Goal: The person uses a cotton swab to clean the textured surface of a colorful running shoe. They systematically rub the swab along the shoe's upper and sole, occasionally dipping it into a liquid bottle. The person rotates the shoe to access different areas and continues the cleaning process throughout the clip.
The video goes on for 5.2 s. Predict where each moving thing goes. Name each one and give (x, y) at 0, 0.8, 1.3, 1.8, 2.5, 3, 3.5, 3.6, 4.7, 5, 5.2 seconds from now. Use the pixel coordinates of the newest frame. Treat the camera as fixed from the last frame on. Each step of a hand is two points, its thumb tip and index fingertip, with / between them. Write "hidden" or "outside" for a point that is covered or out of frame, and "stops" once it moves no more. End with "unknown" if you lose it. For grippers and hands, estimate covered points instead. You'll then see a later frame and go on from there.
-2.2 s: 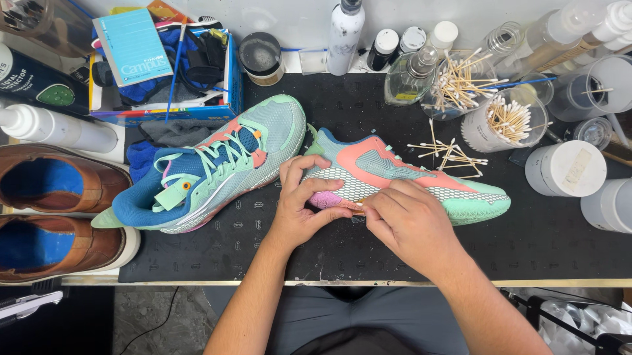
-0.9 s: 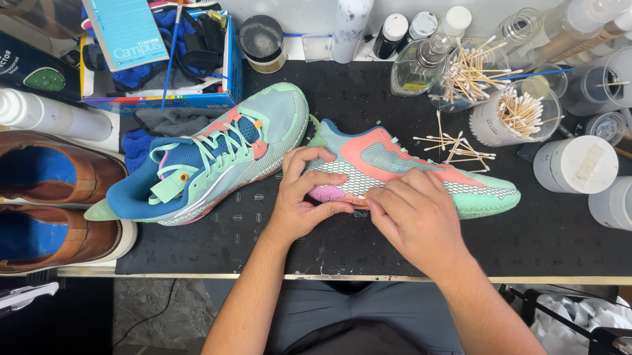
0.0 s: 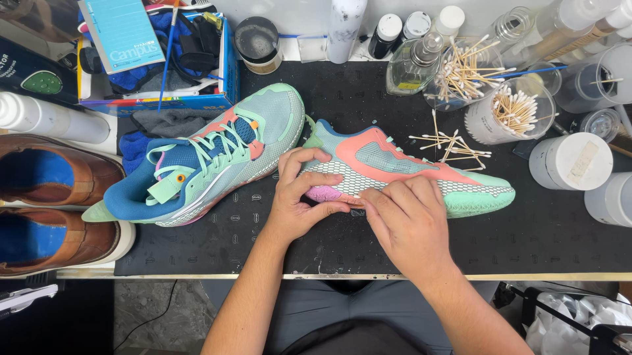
mint and coral running shoe: (405, 172) (403, 172) (401, 170) (398, 171) (402, 171) (403, 172) (393, 204) (383, 209) (367, 221) stops
wooden cotton swab: (357, 200) (361, 200) (360, 199) (361, 199) (363, 199) (365, 200) (438, 186) (453, 188) (446, 177) (452, 174) (452, 173)
left hand: (349, 214)/(339, 179) (347, 215)/(338, 179) (348, 214)/(339, 179) (350, 215)/(339, 179) (351, 215)/(342, 181) (351, 216)/(342, 181) (342, 204)/(344, 174) (338, 180)/(349, 160) (342, 204)/(364, 148) (343, 206)/(364, 149) (344, 201)/(363, 151)
right hand: (368, 208)/(367, 194) (370, 205)/(370, 194) (369, 211)/(367, 197) (367, 207)/(367, 193) (370, 209)/(370, 196) (371, 209)/(372, 196) (441, 196)/(437, 189) (455, 194)/(449, 185) (443, 184)/(446, 179) stops

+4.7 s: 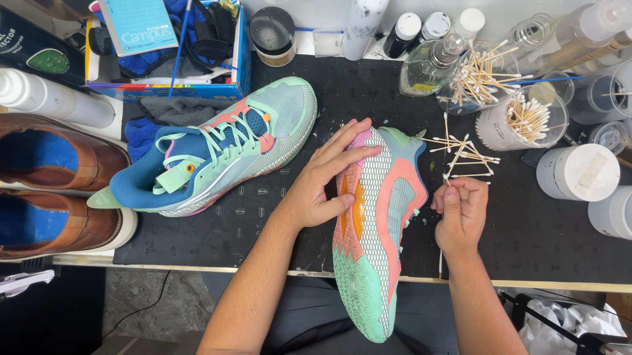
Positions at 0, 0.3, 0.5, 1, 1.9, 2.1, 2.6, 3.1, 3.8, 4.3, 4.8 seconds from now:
mint and coral running shoe: (375, 225) (373, 225) (373, 226) (372, 227) (372, 228) (373, 228) (375, 234) (373, 231) (386, 201) (384, 200) (374, 211)
wooden cotton swab: (454, 183) (460, 181) (460, 180) (459, 180) (459, 181) (461, 180) (453, 185) (472, 187) (467, 192) (467, 193) (485, 146)
left hand: (351, 206)/(376, 150) (351, 208)/(377, 151) (353, 203)/(375, 153) (360, 200)/(374, 158) (352, 185)/(374, 153) (363, 190)/(373, 159) (370, 210)/(367, 162) (379, 337)/(353, 236) (372, 265)/(357, 205) (343, 243)/(386, 194) (354, 272)/(378, 208)
right hand: (451, 190)/(454, 185) (450, 190)/(453, 185) (448, 189)/(450, 184) (447, 188)/(449, 183) (447, 189)/(448, 185) (447, 189)/(448, 185) (446, 186)/(451, 182) (493, 111)/(511, 100) (467, 194)/(474, 187) (464, 194)/(470, 193) (480, 148)/(487, 149)

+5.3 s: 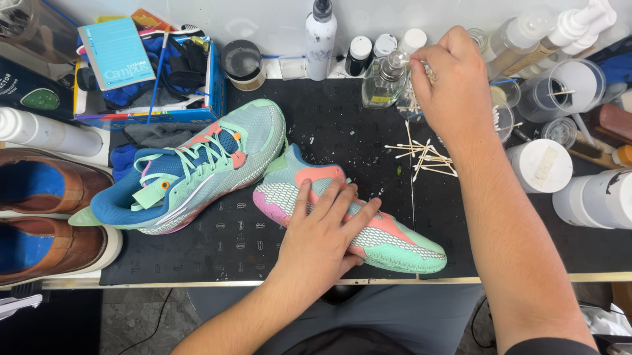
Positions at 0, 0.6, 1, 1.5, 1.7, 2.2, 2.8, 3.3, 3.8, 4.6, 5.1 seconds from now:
mint and coral running shoe: (346, 215) (322, 214) (308, 207) (309, 206) (310, 206) (308, 206) (309, 208) (309, 209) (307, 209) stops
wooden cotton swab: (419, 61) (422, 44) (418, 42) (416, 41) (417, 41) (417, 40) (417, 39) (419, 45) (425, 46) (422, 56) (365, 213)
left hand: (357, 262)/(377, 197) (359, 237)/(329, 180) (349, 225)/(315, 173) (349, 227)/(316, 174) (350, 227)/(317, 175) (350, 227)/(317, 175) (350, 230)/(319, 178) (349, 230)/(317, 177) (347, 229)/(316, 176) (344, 232)/(314, 179) (344, 225)/(310, 174)
right hand: (417, 67)/(418, 64) (399, 71)/(413, 50) (397, 68)/(426, 63) (400, 69)/(418, 62) (399, 68)/(424, 63) (401, 70)/(420, 61) (398, 69)/(417, 60) (399, 69)/(421, 64) (436, 50)/(438, 69) (426, 60)/(429, 61) (366, 219)/(365, 208)

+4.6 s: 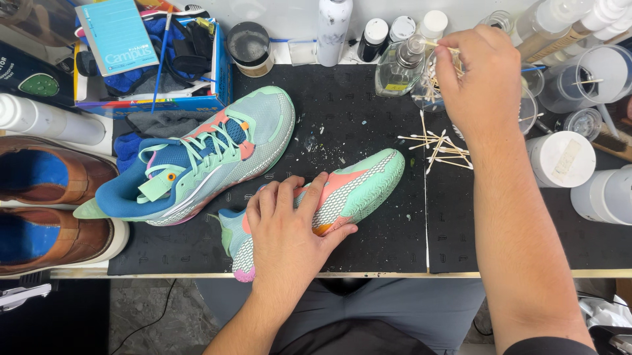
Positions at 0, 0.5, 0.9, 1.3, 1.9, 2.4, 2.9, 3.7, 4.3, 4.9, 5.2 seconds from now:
wooden cotton swab: (441, 46) (377, 214) (367, 209) (355, 212) (364, 205) (373, 208) (370, 201) (373, 213) (357, 210) stops
left hand: (353, 232)/(323, 177) (354, 225)/(318, 172) (352, 225)/(318, 170) (352, 223)/(318, 170) (352, 225)/(318, 171) (354, 225)/(318, 171) (353, 225)/(319, 171) (346, 243)/(328, 180) stops
right hand: (444, 50)/(447, 52) (377, 219)/(376, 208) (369, 211)/(369, 205) (363, 216)/(361, 208) (370, 207)/(369, 202) (381, 210)/(382, 205) (373, 201)/(370, 195) (370, 214)/(368, 206) (360, 215)/(362, 209) stops

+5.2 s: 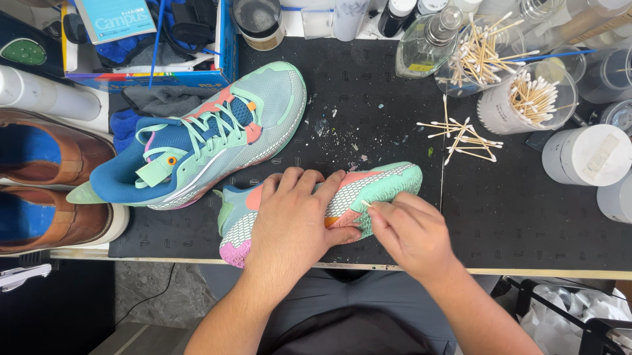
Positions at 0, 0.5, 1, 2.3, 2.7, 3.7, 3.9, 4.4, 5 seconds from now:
mint and coral running shoe: (320, 209) (321, 210) (323, 214) (320, 220) (321, 218) (276, 226) (278, 229) (258, 228) (250, 227)
wooden cotton swab: (371, 206) (380, 209) (446, 203) (436, 220) (429, 220) (480, 145) hidden hidden hidden
left hand: (358, 242)/(340, 171) (360, 242)/(341, 172) (362, 244)/(357, 168) (376, 245)/(367, 183) (376, 243)/(367, 181) (338, 240)/(330, 175) (340, 239)/(330, 183) (318, 237)/(311, 176) (309, 232)/(303, 169)
right hand: (372, 211)/(377, 208) (381, 212)/(385, 209) (437, 203)/(439, 201) (427, 216)/(439, 222) (424, 214)/(435, 223) (469, 152)/(485, 144) (468, 143)/(480, 141) (245, 75)/(245, 64) (212, 69)/(216, 53)

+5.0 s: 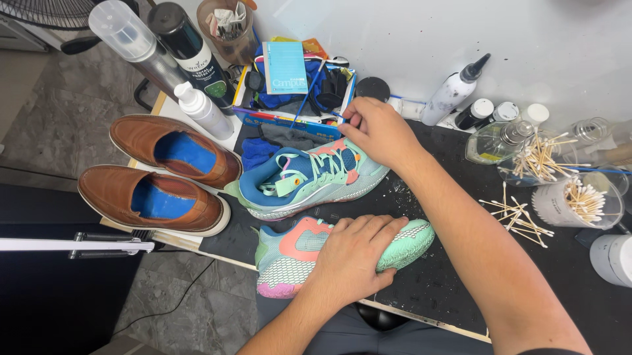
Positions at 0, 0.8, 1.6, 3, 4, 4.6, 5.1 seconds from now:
mint and coral running shoe: (341, 253) (370, 257) (399, 259) (391, 262) (416, 253) (395, 250) (392, 251)
wooden cotton swab: hidden hidden (531, 247) (513, 269) (521, 253) (472, 256) (466, 258)
left hand: (388, 272)/(403, 218) (435, 283)/(457, 232) (474, 291)/(492, 251) (517, 270)/(505, 267) (555, 215)/(542, 195) (444, 281)/(457, 235) (449, 275)/(456, 230)
right hand: (345, 128)/(351, 119) (530, 276)/(537, 271) (542, 254)/(546, 252) (512, 270)/(503, 265) (522, 257)/(520, 253) (471, 258)/(475, 256) (467, 261)/(473, 257)

